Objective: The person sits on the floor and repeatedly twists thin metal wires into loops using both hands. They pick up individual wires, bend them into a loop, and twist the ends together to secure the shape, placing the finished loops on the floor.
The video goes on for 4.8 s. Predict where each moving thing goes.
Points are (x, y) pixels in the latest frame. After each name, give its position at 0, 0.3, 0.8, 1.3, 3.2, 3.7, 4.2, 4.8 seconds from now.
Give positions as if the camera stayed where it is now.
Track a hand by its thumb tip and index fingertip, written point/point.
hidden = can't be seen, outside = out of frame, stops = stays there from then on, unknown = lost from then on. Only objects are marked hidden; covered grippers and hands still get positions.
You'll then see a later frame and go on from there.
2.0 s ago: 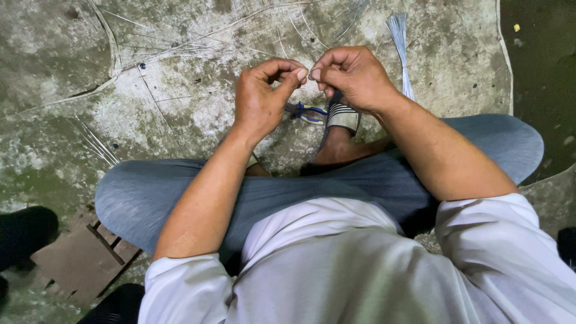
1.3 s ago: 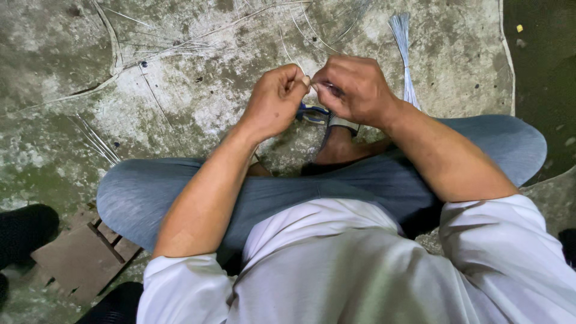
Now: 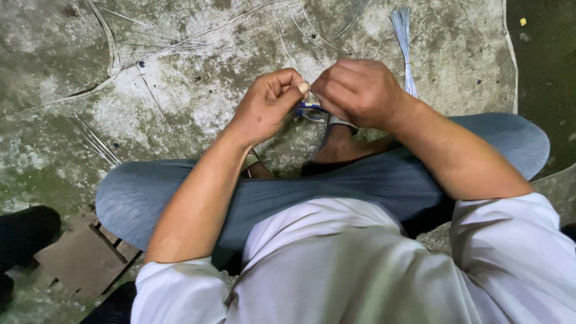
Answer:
thin metal wire: (281, 38) (281, 38) (281, 38) (281, 38) (281, 38) (281, 38) (287, 16) (280, 73)
left hand: (306, 88)/(303, 99) (305, 85)/(303, 83) (306, 89)/(303, 91) (306, 93)/(308, 105) unknown
right hand: (320, 96)/(320, 86) (322, 79)/(320, 80) (317, 87)/(318, 84) (318, 101)/(316, 94) unknown

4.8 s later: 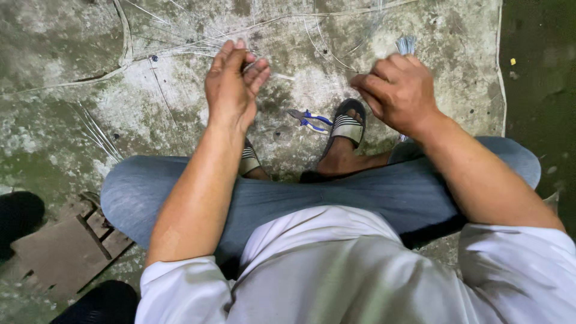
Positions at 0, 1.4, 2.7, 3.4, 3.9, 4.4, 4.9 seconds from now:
thin metal wire: (301, 80) (292, 140) (291, 112) (299, 100) (313, 98) (334, 91) (335, 82)
left hand: (241, 44)/(238, 40) (275, 48)/(280, 37) (290, 57)/(300, 51) (258, 69)/(271, 66) (248, 88)/(253, 90) (253, 70)/(260, 62) (327, 93)/(324, 80)
right hand: (358, 87)/(358, 83) (312, 134)/(297, 129) (299, 128)/(297, 114) (341, 108)/(344, 102) (371, 102)/(378, 92) (372, 91)/(374, 86) (344, 87)/(348, 87)

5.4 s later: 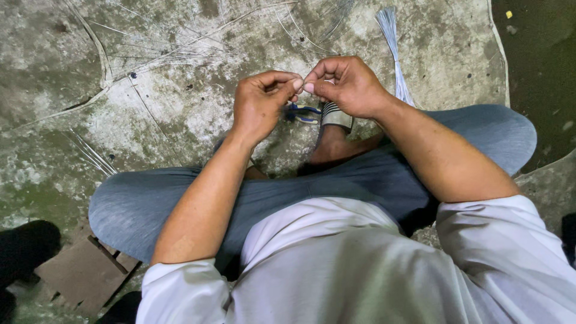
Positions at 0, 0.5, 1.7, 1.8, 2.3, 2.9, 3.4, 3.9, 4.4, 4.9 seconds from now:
thin metal wire: (301, 86) (305, 83) (302, 89) (305, 92) (305, 102) (308, 92) (306, 98) (301, 93) (324, 79) (378, 49)
left hand: (298, 83)/(299, 80) (297, 83)/(298, 79) (295, 90)/(293, 90) (299, 93)/(297, 90) (302, 101)/(301, 113) (301, 97)/(300, 91) (303, 101)/(303, 109) (292, 100)/(295, 83) (311, 90)/(305, 99) (302, 94)/(289, 98)
right hand: (309, 87)/(308, 86) (313, 84)/(313, 86) (316, 89)/(310, 93) (318, 90)/(313, 94) (317, 108)/(312, 102) (314, 93)/(313, 93) (311, 102)/(314, 97) (309, 97)/(315, 90) (336, 69)/(351, 76) outside/(499, 15)

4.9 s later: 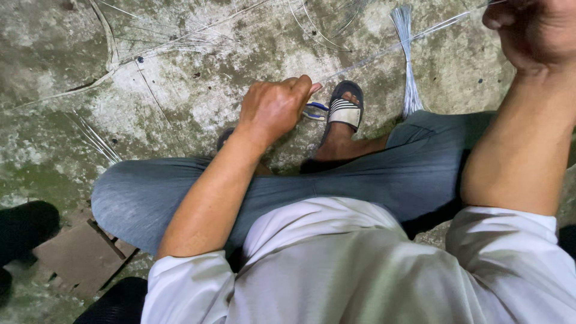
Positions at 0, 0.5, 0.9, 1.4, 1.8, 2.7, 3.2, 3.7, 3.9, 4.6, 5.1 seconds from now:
thin metal wire: (294, 15) (294, 15) (294, 15) (294, 15) (316, 16) (304, 80) (351, 128) (329, 155) (296, 135) (291, 40) (294, 52)
left hand: (315, 88)/(301, 91) (205, 33)/outside (179, 23)/outside (210, 50)/outside (225, 51)/(191, 1) (177, 19)/(172, 5) (222, 34)/(230, 20) (234, 30)/(244, 20) (201, 25)/(207, 11) (284, 53)/(287, 47) (291, 59)/(295, 54)
right hand: outside/(522, 18) outside (263, 9)/(260, 11) (321, 50)/(315, 43) (319, 42)/(320, 38) (418, 23)/(413, 18) (377, 10)/outside (323, 66)/(308, 46) (325, 72)/(305, 54) (312, 74)/(303, 29) (311, 78)/(299, 46)

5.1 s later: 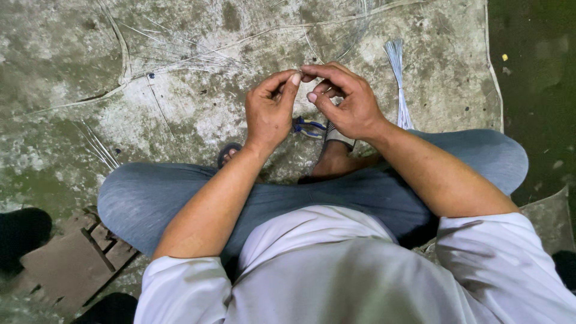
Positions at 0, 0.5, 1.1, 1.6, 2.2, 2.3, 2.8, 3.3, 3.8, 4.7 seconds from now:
thin metal wire: (300, 73) (282, 116) (271, 113) (279, 102) (282, 99) (282, 92) (323, 67) (317, 98) (319, 97) (319, 106)
left hand: (296, 79)/(300, 75) (275, 64)/(283, 57) (222, 59)/(237, 58) (169, 86)/(186, 84) (166, 94)/(181, 90) (167, 85)/(181, 82) (286, 81)/(271, 62) (315, 96)/(314, 92) (312, 96)/(312, 93) (318, 104)/(310, 116)
right hand: (314, 97)/(304, 68) (288, 134)/(286, 115) (309, 118)/(312, 113) (352, 104)/(361, 96) (357, 103)/(365, 96) (358, 101)/(363, 95) (346, 76)/(351, 78) (321, 103)/(322, 101) (327, 99)/(325, 100) (326, 113)/(326, 107)

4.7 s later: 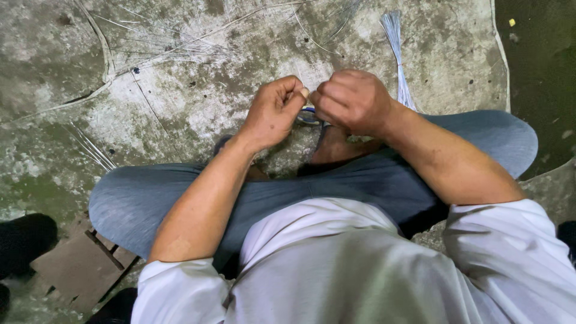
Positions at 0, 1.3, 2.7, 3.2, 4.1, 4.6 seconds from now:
thin metal wire: (309, 95) (308, 92) (307, 90) (330, 85) (379, 47) hidden
left hand: (307, 92)/(300, 105) (304, 94)/(302, 104) (300, 97)/(301, 80) (319, 92)/(309, 101) (303, 90)/(292, 94) (234, 65)/(228, 80)
right hand: (316, 102)/(315, 96) (317, 104)/(314, 93) (316, 96)/(321, 91) (339, 74)/(355, 86) outside/(503, 6) unknown

